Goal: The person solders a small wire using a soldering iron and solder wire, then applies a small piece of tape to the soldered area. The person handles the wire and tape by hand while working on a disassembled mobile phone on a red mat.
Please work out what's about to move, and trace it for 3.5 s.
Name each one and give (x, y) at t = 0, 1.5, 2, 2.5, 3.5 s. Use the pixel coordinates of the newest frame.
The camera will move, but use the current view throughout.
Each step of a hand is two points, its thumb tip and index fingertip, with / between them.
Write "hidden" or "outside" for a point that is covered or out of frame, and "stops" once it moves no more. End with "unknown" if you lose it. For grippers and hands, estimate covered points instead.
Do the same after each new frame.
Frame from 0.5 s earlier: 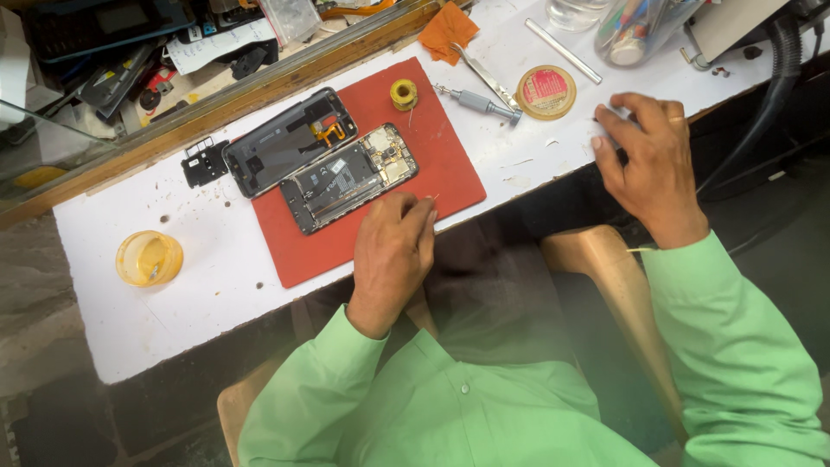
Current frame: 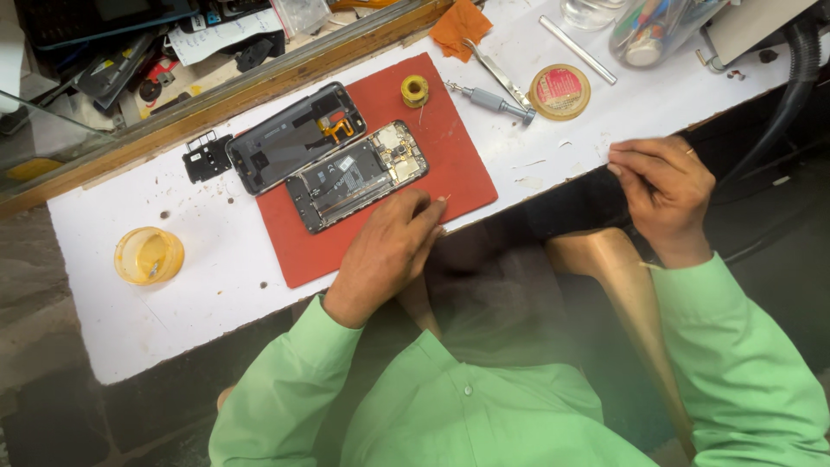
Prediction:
tiny piece of tape: (610, 163) (462, 208) stops
right hand: (607, 158)/(611, 152) (473, 208)/(471, 203) stops

